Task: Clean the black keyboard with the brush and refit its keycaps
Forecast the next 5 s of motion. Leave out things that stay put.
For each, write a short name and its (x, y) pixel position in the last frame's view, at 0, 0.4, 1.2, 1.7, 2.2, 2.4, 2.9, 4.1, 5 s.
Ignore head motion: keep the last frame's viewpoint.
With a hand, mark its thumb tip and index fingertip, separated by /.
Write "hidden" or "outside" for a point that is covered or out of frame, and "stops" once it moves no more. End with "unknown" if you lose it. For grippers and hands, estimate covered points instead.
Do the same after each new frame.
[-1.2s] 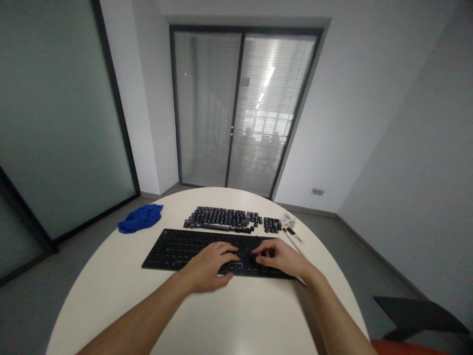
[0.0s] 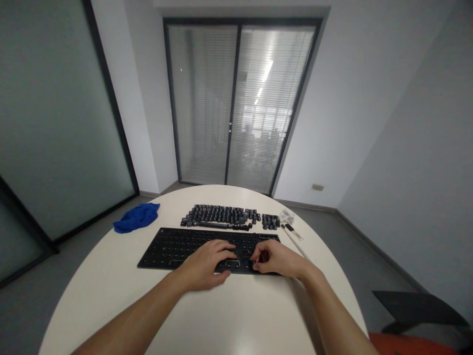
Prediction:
left hand: (226, 273)/(237, 260) (226, 273)/(238, 259) (236, 282)/(251, 260) (243, 292)/(259, 268) (242, 288)/(257, 269) (242, 288)/(256, 269) (246, 287)/(255, 270) (246, 241)/(248, 234) (252, 224)/(253, 227)
right hand: (256, 269)/(254, 264) (257, 271)/(254, 264) (254, 262)/(251, 236) (254, 262)/(254, 235) (253, 262)/(254, 235) (253, 263)/(253, 235) (255, 265)/(254, 235) (251, 249)/(253, 232) (252, 249)/(253, 234)

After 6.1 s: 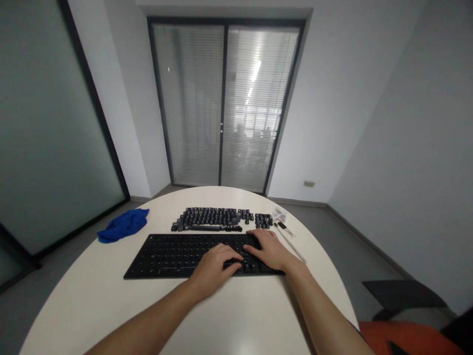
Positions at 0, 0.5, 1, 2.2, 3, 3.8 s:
right hand: (245, 246)/(246, 234) (245, 246)/(246, 235) (245, 246)/(246, 234) (240, 267)/(242, 234) stops

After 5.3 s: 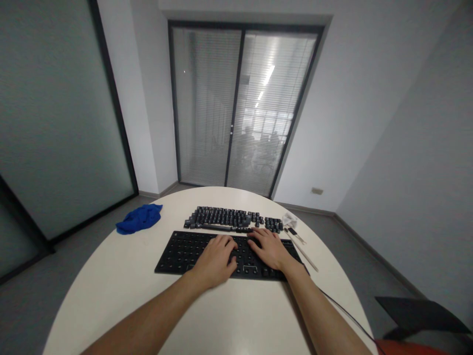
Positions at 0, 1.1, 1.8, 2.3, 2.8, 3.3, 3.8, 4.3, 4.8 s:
black keycap: (249, 231) (259, 235) (253, 252) (255, 264) (254, 267) (253, 267) (255, 257) stops
left hand: (234, 258)/(238, 251) (234, 258)/(238, 251) (243, 275)/(240, 250) (243, 275)/(241, 251) (243, 275)/(241, 250) (243, 275)/(241, 250) (242, 274)/(240, 250) (242, 268)/(244, 264) (242, 267)/(245, 269)
right hand: (249, 241)/(247, 237) (259, 240)/(259, 241) (256, 259)/(251, 251) (259, 273)/(253, 263) (258, 275)/(253, 267) (256, 270)/(252, 266) (259, 260)/(252, 256) stops

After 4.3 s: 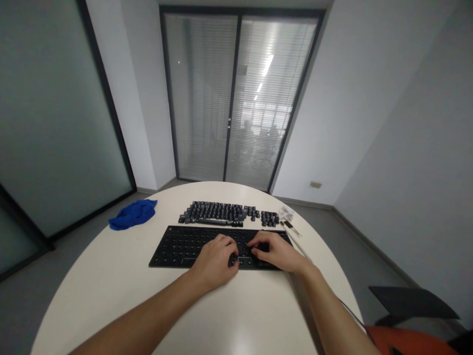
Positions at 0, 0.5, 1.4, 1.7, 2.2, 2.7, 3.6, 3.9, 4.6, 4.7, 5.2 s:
black keycap: (249, 248) (250, 249) (249, 250) (249, 250) (250, 254) (250, 254) (250, 250) (248, 256) (249, 258) stops
left hand: (236, 261)/(238, 257) (236, 259)/(238, 261) (234, 263)/(238, 263) (235, 264)/(238, 264) (236, 262)/(238, 263) (234, 263)/(237, 264) (237, 257)/(241, 256) (234, 256)/(241, 246) stops
right hand: (255, 251)/(248, 248) (255, 251)/(248, 248) (255, 253)/(248, 249) (255, 254)/(248, 250) (253, 257)/(248, 254) (254, 256)/(249, 254) (254, 254)/(248, 251) (251, 259)/(248, 256) (249, 262)/(250, 259) (248, 262)/(251, 261) (248, 264)/(253, 263)

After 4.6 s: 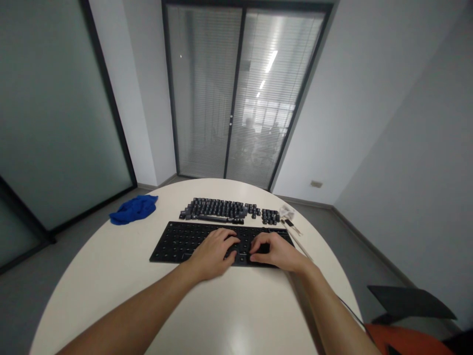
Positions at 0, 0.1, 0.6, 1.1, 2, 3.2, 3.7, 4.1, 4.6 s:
right hand: (250, 259)/(251, 257) (249, 260)/(252, 258) (249, 262)/(254, 261) (249, 254)/(245, 242) (248, 256)/(247, 229) (251, 251)/(247, 233) (249, 236)/(247, 227) (247, 226)/(244, 223) (242, 220)/(243, 218)

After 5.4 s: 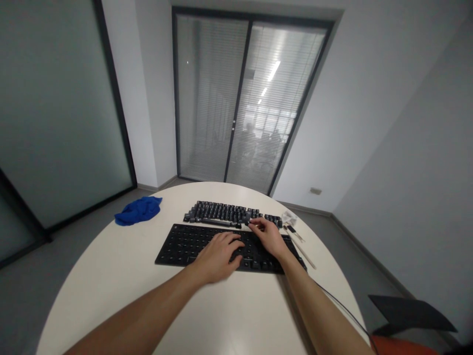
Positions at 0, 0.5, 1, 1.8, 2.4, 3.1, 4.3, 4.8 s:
black keycap: (249, 224) (247, 248) (247, 250) (248, 257) (248, 258) (249, 260) stops
left hand: (240, 257)/(246, 247) (242, 256)/(248, 244) (244, 256)/(249, 251) (247, 261)/(246, 260) (248, 260)/(247, 259) (249, 263)/(249, 262) (248, 266)/(249, 262) (246, 267)/(248, 267)
right hand: (250, 225)/(249, 223) (250, 251)/(250, 249) (250, 254)/(249, 252) (253, 261)/(253, 261) (253, 262)/(253, 261) (252, 264)/(255, 261) (253, 266)/(251, 258) (251, 263)/(253, 262)

